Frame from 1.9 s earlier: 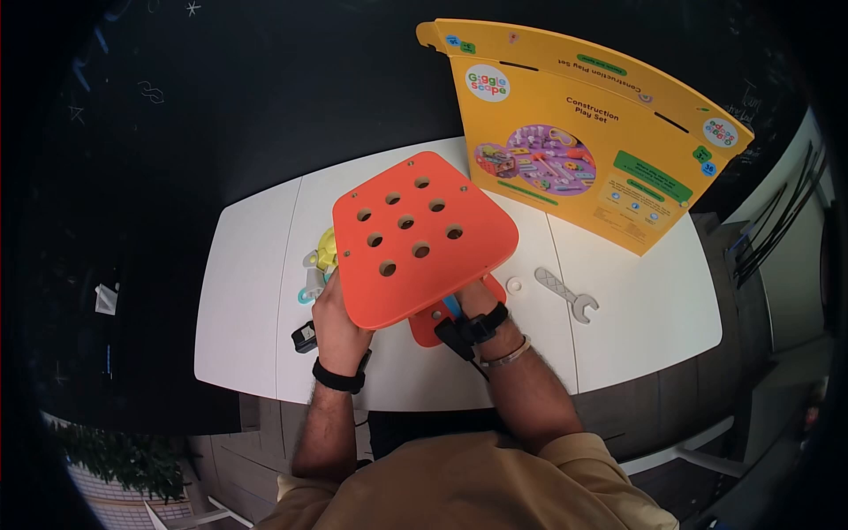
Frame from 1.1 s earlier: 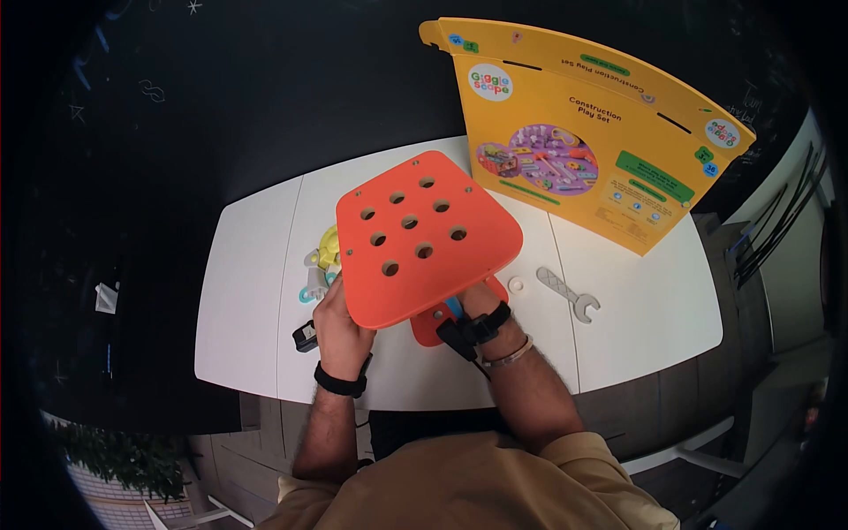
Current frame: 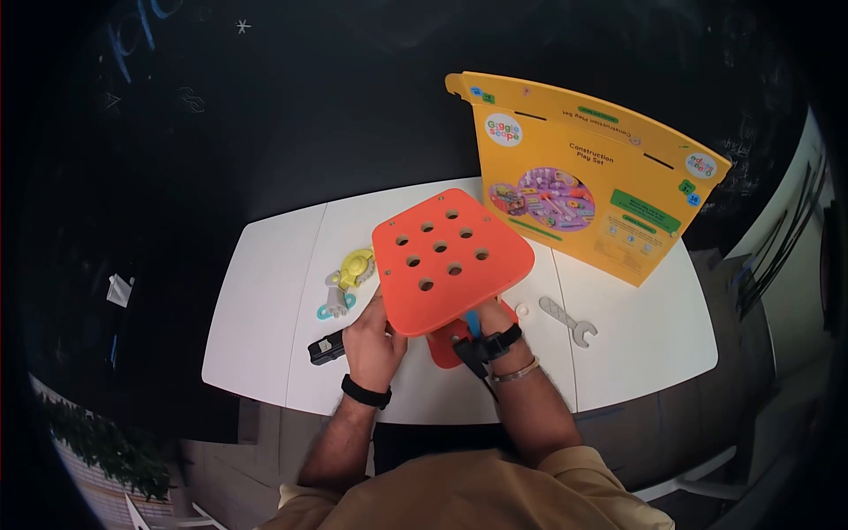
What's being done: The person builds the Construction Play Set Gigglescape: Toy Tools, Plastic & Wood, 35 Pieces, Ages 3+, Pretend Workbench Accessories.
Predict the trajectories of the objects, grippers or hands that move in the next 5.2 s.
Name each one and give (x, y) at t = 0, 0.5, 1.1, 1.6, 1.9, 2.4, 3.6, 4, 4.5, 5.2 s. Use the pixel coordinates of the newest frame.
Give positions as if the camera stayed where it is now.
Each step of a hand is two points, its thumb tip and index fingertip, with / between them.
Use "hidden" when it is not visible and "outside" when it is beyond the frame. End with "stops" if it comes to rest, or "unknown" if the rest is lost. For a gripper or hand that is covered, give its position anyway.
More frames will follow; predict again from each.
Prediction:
wooden toy toolbox with orange ends: (450, 272) (454, 273) (429, 306) (434, 316) stops
wide-headed white toy screw: hidden hidden hidden hidden hidden hidden hidden hidden (368, 340) (435, 344)
left hand: (403, 312)/(397, 301) (411, 315)/(400, 311) (409, 349)/(369, 312) (431, 375)/(403, 325) (434, 374)/(424, 334) (430, 370)/(434, 339) (357, 334)/(353, 318) (361, 333)/(354, 323) (367, 342)/(359, 328) (433, 354)/(429, 329)
right hand: (446, 270)/(440, 266) (492, 292)/(477, 281) (512, 304)/(481, 274) (535, 333)/(518, 320) (518, 347)/(519, 325) (506, 360)/(509, 332) (528, 349)/(537, 326) (531, 349)/(539, 327) (536, 356)/(543, 335) (502, 381)/(505, 368)

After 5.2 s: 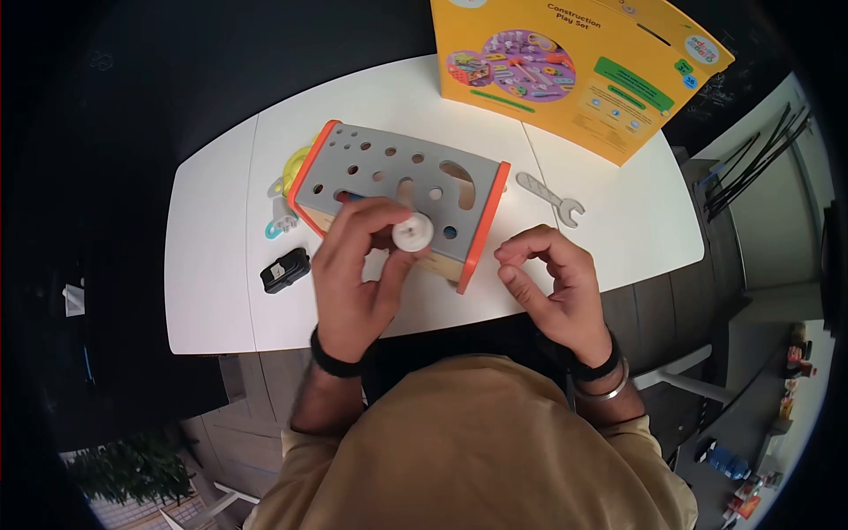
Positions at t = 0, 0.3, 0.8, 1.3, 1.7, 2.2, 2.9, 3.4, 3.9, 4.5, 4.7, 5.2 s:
wide-headed white toy screw: (412, 232) (445, 223) (447, 228) (447, 230) (450, 224) (449, 225) stops
left hand: (410, 246)/(402, 213) (441, 231)/(445, 203) (457, 248)/(449, 216) (440, 247)/(462, 217) (456, 223)/(444, 205) (447, 227)/(438, 202) (450, 241)/(435, 186) (445, 233)/(419, 181) (469, 251)/(423, 172) (436, 232)/(396, 169) (440, 236)/(403, 171) (461, 249)/(414, 174)
right hand: (503, 269)/(506, 252) (499, 276)/(506, 262) (487, 274)/(492, 246) (487, 271)/(491, 252) (484, 274)/(487, 253) (482, 276)/(487, 255) stops

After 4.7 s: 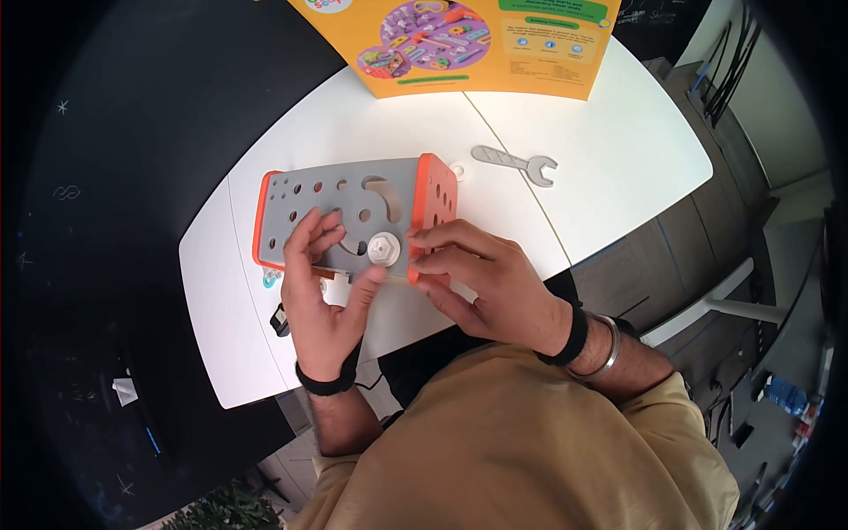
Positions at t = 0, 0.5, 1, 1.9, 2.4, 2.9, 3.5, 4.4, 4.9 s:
wooden toy toolbox with orange ends: (354, 219) (350, 221) (350, 221) (346, 221) (345, 221) (345, 224) (344, 229) (343, 227) (340, 235)
wide-headed white toy screw: (383, 249) (384, 250) (384, 249) (381, 248) (377, 248) (345, 254) stops
left hand: (373, 259)/(317, 211) (399, 265)/(326, 210) (394, 255)/(339, 216) (390, 256)/(372, 236) (384, 248)/(377, 234) (336, 268)/(300, 235) (337, 280)/(288, 238) (337, 286)/(293, 241) (341, 294)/(300, 256)
right hand: (428, 285)/(424, 271) (427, 283)/(422, 271) (426, 283)/(422, 269) (424, 285)/(422, 269) (425, 285)/(423, 270) (425, 293)/(423, 269) (424, 289)/(425, 271) (423, 286)/(423, 270) (438, 275)/(433, 252)

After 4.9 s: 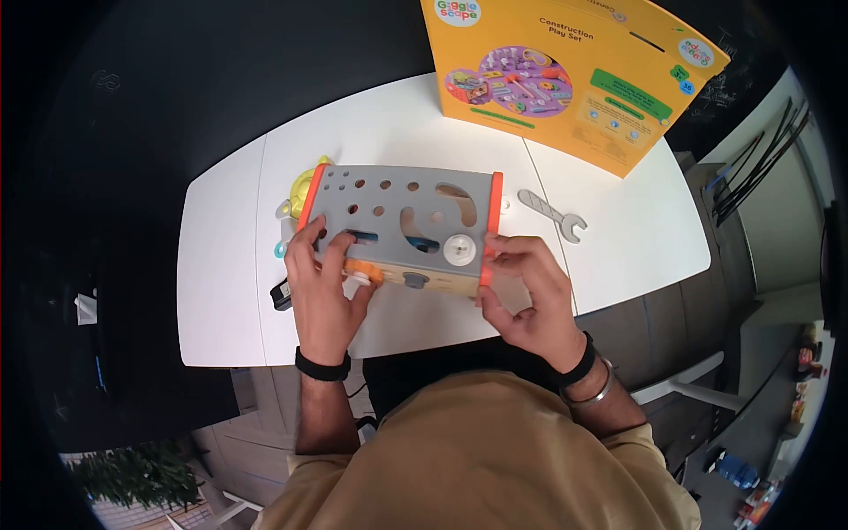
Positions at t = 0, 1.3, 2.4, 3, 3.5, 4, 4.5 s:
wooden toy toolbox with orange ends: (403, 228) (436, 236) (430, 262) stops
small white toy bolt: hidden hidden (324, 225) (324, 225) (330, 254) (336, 279) hidden
left hand: (371, 285)/(351, 235) (384, 341)/(358, 259) (333, 285)/(337, 246) (325, 249)/(330, 234) (343, 232)/(346, 219) (335, 285)/(339, 267) (347, 286)/(342, 266)
right hand: (486, 290)/(493, 269) (524, 262)/(528, 249) (532, 242)/(530, 219) (536, 252)/(537, 240) (533, 252)/(535, 241) (530, 247)/(535, 243) (526, 247)/(531, 242)

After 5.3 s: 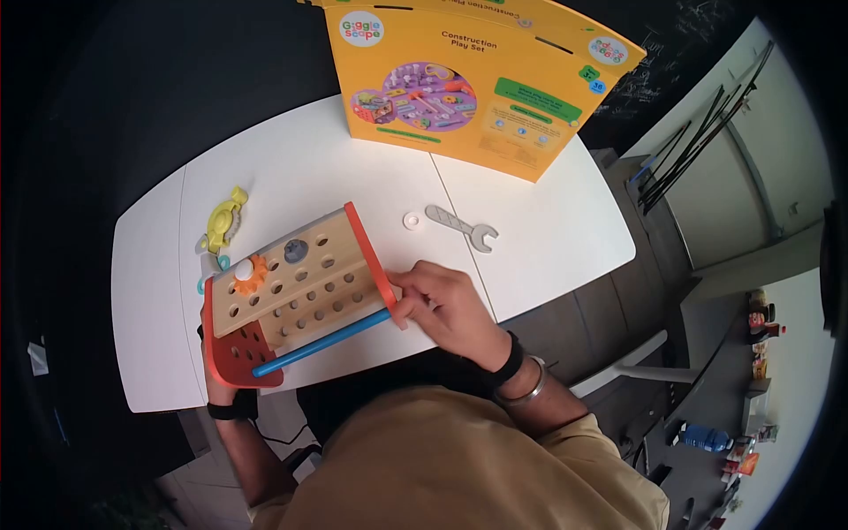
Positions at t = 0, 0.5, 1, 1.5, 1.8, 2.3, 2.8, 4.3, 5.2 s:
wooden toy toolbox with orange ends: (299, 297) (303, 297) (318, 289) (327, 285) (328, 284) (328, 278) (327, 277) (324, 272) (349, 257)
white toy nut: (412, 220) (394, 248) (372, 282) (346, 325) (309, 314) (301, 302) hidden hidden hidden
left hand: (237, 321)/(216, 287) (250, 335)/(225, 299) (270, 337)/(241, 299) (289, 346)/(249, 300) (278, 343)/(245, 302) (275, 340)/(239, 297) (274, 335)/(240, 295) (264, 322)/(243, 294) (291, 317)/(272, 285)
right hand: (390, 304)/(388, 272) (407, 246)/(398, 228) (419, 238)/(411, 232) (346, 342)/(348, 316) (311, 327)/(310, 309) (301, 309)/(305, 297) (304, 315)/(300, 300) (290, 306)/(282, 294) (290, 292)/(285, 280)

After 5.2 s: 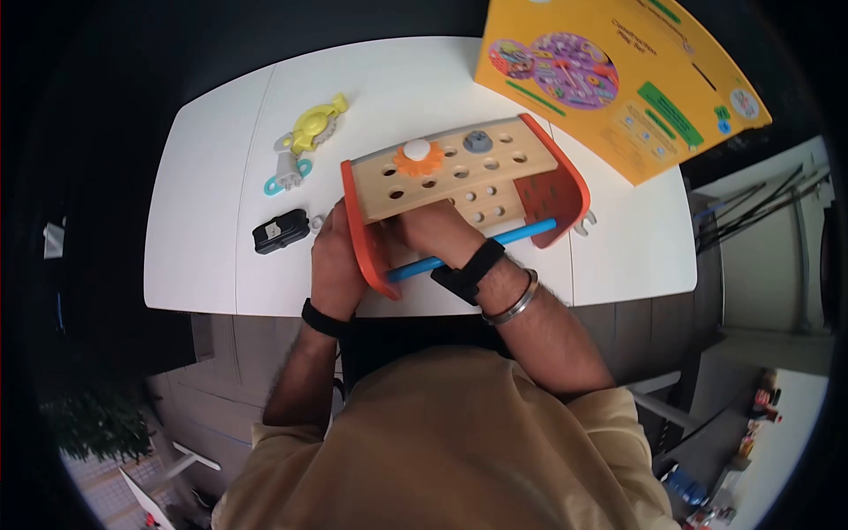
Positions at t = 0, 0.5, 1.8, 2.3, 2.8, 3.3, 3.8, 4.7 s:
wooden toy toolbox with orange ends: (461, 195) (460, 197) (446, 203) (443, 202) (442, 204) (447, 200) stops
left hand: (377, 239)/(366, 201) (372, 243)/(365, 215) (361, 278)/(334, 198) (360, 276)/(333, 205) (348, 283)/(335, 204) (356, 276)/(341, 201) (361, 276)/(345, 199) (371, 272)/(350, 199)
right hand: (384, 213)/(380, 199) (378, 222)/(377, 204) (374, 218)/(373, 202) (363, 228)/(363, 205) (365, 232)/(364, 214) (370, 231)/(369, 219) (365, 222)/(366, 211) (377, 231)/(377, 223)

